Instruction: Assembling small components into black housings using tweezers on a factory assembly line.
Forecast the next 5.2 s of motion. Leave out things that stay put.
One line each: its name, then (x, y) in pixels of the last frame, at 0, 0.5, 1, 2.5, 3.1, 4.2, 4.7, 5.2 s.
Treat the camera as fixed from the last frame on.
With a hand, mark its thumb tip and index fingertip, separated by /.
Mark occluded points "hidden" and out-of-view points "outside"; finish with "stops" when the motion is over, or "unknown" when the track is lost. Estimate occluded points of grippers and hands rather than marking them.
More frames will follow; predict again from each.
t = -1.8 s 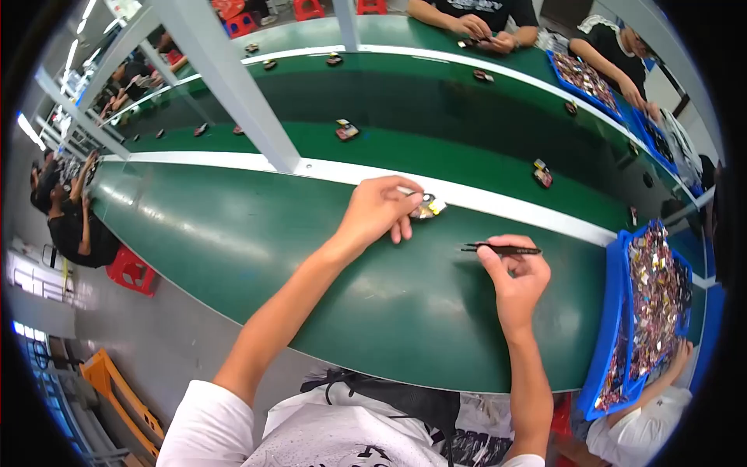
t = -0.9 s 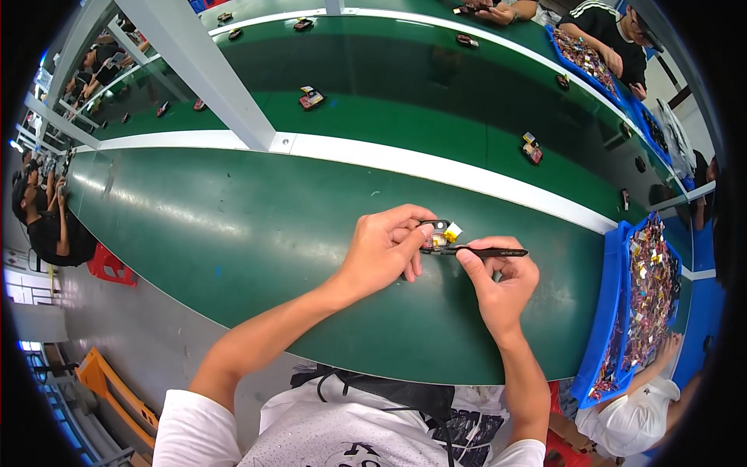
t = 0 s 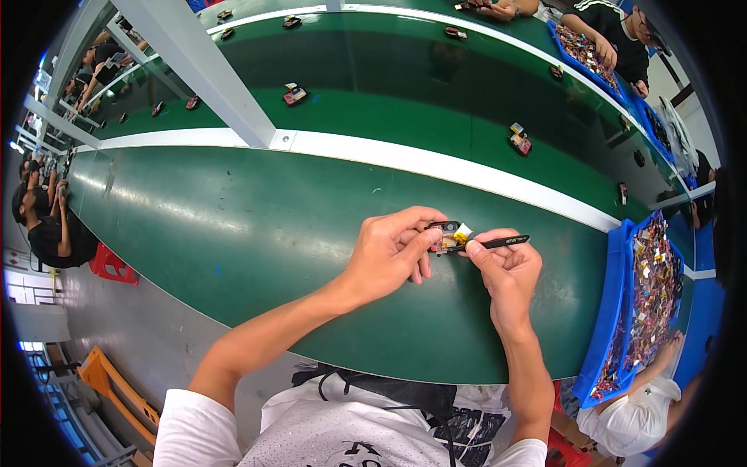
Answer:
black tweezers: (493, 243) (511, 256) (517, 260) (533, 280) (545, 270) (552, 275) (553, 273) (546, 272)
black housing with circuit board: (447, 237) (491, 248) (518, 243) (562, 257) (584, 266) (492, 156) stops
black housing with circuit board: (521, 141) (521, 141) (521, 141) (521, 141) (521, 141) (507, 137) (505, 246) (512, 260)
left hand: (436, 233)/(444, 223) (453, 235)/(460, 230) (463, 234)/(469, 224) (495, 251)/(493, 236) (497, 229)/(498, 223) (489, 127)/(474, 127) (483, 226)/(479, 228) (497, 244)/(494, 239)
right hand: (472, 245)/(476, 239) (485, 253)/(494, 250) (490, 254)/(499, 252) (509, 270)/(513, 273) (524, 266)/(534, 265) (534, 271)/(547, 268) (535, 276)/(543, 269) (530, 272)/(537, 265)

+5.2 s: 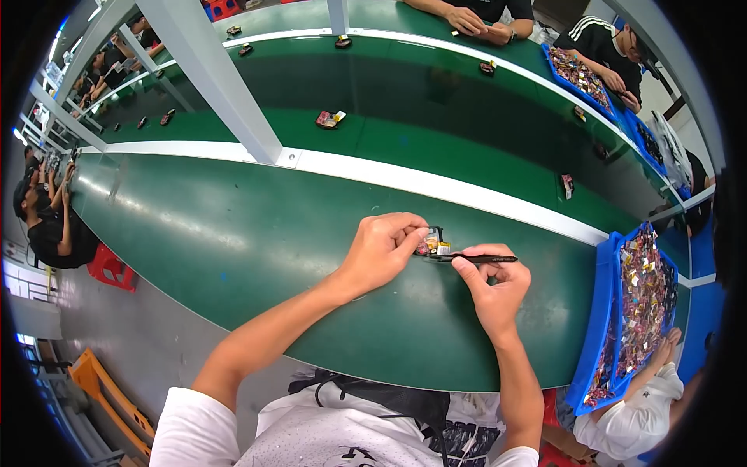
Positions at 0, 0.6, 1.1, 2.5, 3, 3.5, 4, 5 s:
black tweezers: (477, 259) (485, 261) (493, 254) (504, 270) (505, 278) (506, 282) (506, 276) (495, 285)
black housing with circuit board: (432, 243) (444, 245) (453, 249) (471, 249) (476, 249) (480, 250) (483, 245) (477, 250)
left hand: (423, 232)/(423, 229) (436, 236)/(437, 230) (444, 242)/(448, 235) (452, 243)/(464, 235) (456, 240)/(468, 236) (463, 247)/(469, 238) (464, 244)/(469, 236) (461, 252)/(462, 243)
right hand: (459, 258)/(467, 252) (466, 259)/(475, 254) (475, 257)/(481, 250) (480, 264)/(488, 262) (480, 268)/(486, 269) (481, 271)/(488, 272) (482, 270)/(492, 267) (473, 273)/(476, 276)

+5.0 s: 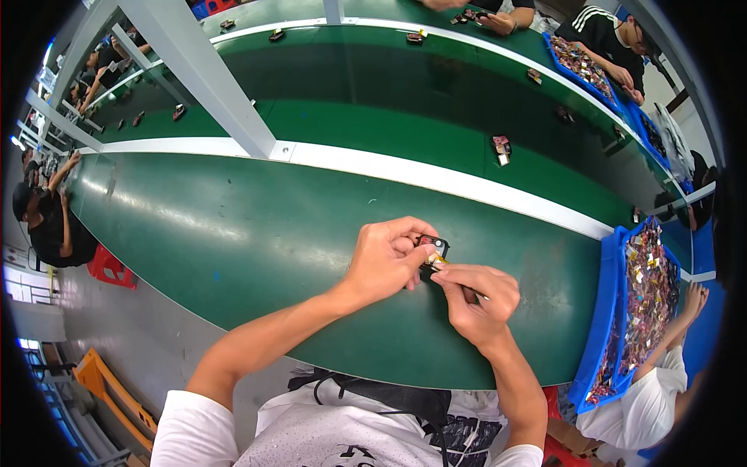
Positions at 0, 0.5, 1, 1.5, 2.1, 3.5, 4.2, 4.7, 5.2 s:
black tweezers: (465, 286) (458, 259) (472, 259) (473, 258) (483, 253) (462, 269) (468, 285) (468, 290) (462, 284)
black housing with circuit board: (433, 252) (343, 107) (231, 106) stops
black housing with circuit board: (501, 148) (501, 148) (472, 147) (422, 181) (358, 259) (398, 266) (399, 267) (396, 266) (400, 271)
left hand: (431, 248)/(433, 238) (354, 99)/(347, 97) (474, 135)/(470, 122) (437, 146)/(429, 149) (393, 216)/(399, 217) (403, 262)/(413, 245) (404, 257)/(417, 249) (404, 260)/(415, 247) (404, 261)/(415, 253)
right hand: (441, 272)/(443, 276) (442, 251)/(454, 250) (455, 252)/(464, 250) (462, 253)/(465, 250) (467, 248)/(475, 241) (440, 271)/(448, 264) (437, 278)/(446, 277) (433, 281)/(441, 281) (431, 282)/(440, 281)

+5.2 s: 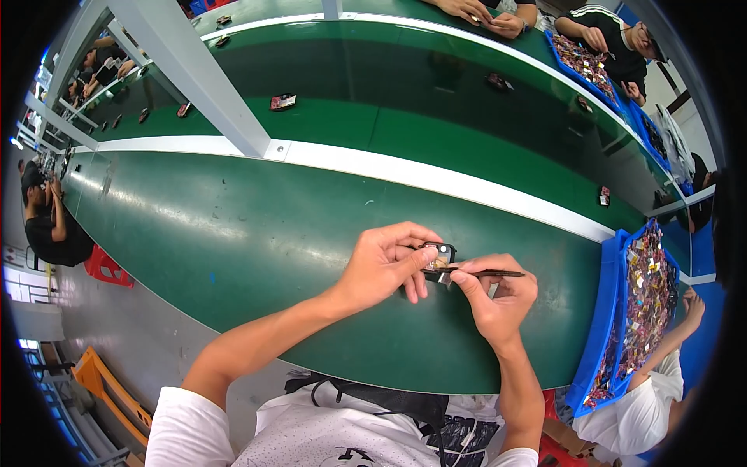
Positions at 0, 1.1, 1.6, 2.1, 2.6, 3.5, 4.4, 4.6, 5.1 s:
black tweezers: (484, 272) (486, 286) (478, 288) (498, 263) (483, 271) (468, 268) (491, 257) (485, 262) (484, 266)
black housing with circuit board: (439, 259) (443, 256) (436, 257) (389, 119) (336, 111) stops
black housing with circuit board: (603, 196) (603, 196) (603, 196) (603, 196) (603, 196) (569, 182) (443, 255) stops
left hand: (431, 252)/(439, 244) (439, 254)/(447, 243) (435, 256)/(440, 245) (392, 114)/(390, 113) (511, 124)/(508, 125) (557, 162)/(550, 166) (430, 240)/(433, 230) (433, 246)/(435, 237) (434, 246)/(436, 236)
right hand: (456, 270)/(464, 269) (457, 274)/(463, 276) (453, 275)/(456, 280) (478, 254)/(489, 253) (470, 259)/(478, 262) (458, 261)/(466, 260) (467, 258)/(476, 253) (461, 262)/(469, 257) (464, 263)/(473, 260)

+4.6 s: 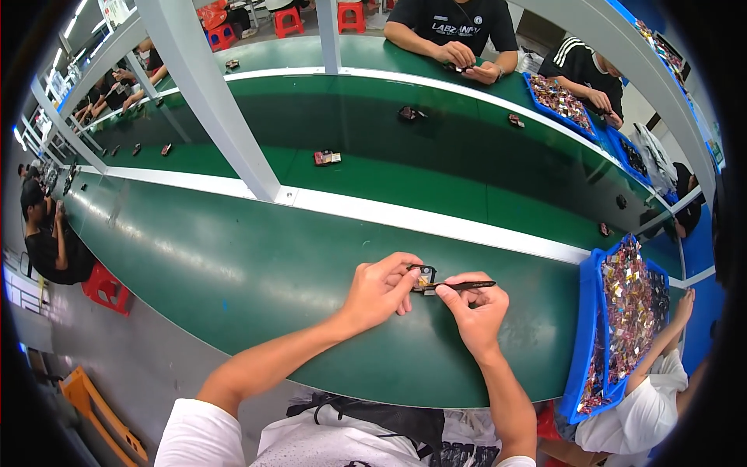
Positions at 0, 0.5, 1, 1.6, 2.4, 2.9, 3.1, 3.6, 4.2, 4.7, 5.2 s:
black tweezers: (462, 285) (462, 289) (467, 284) (477, 298) (476, 302) (476, 301) (473, 305) (465, 318) (461, 307) (461, 292) (468, 296)
black housing with circuit board: (423, 279) (423, 277) (432, 283) (442, 285) (447, 287) (450, 288) (452, 289) (451, 294) (456, 290) (413, 186) (393, 175)
left hand: (415, 274)/(418, 267) (416, 274)/(418, 266) (420, 281)/(425, 270) (428, 282)/(433, 274) unknown
right hand: (441, 286)/(448, 282) (444, 287)/(452, 284) (452, 286)/(456, 280) (453, 294)/(461, 292) (453, 296)/(460, 294) (452, 300)/(461, 293) (449, 302)/(457, 297) (443, 308)/(447, 311) (443, 302)/(450, 303) (447, 290)/(455, 288) (456, 295)/(463, 290)

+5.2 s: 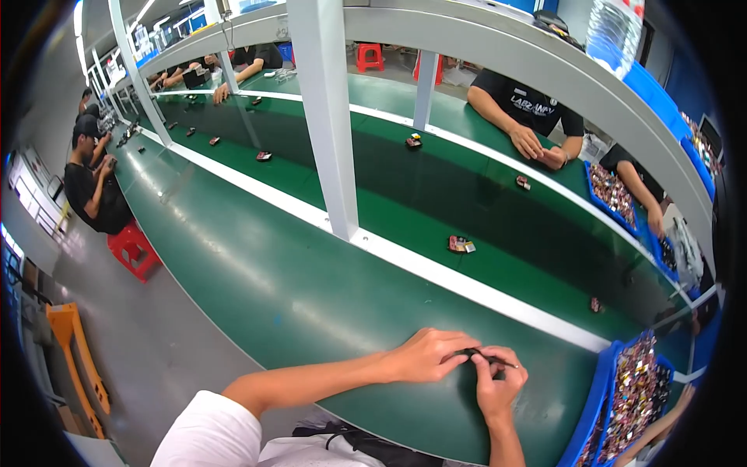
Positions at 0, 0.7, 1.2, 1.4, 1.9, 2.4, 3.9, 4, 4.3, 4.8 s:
left hand: (464, 355)/(478, 343) (461, 355)/(467, 348) (456, 359)/(459, 356) (460, 357)/(464, 353) (458, 360)/(459, 357) (461, 360)/(466, 354) (460, 362)/(464, 358) (460, 362)/(464, 358) (462, 358)/(469, 350) (463, 361)/(471, 355)

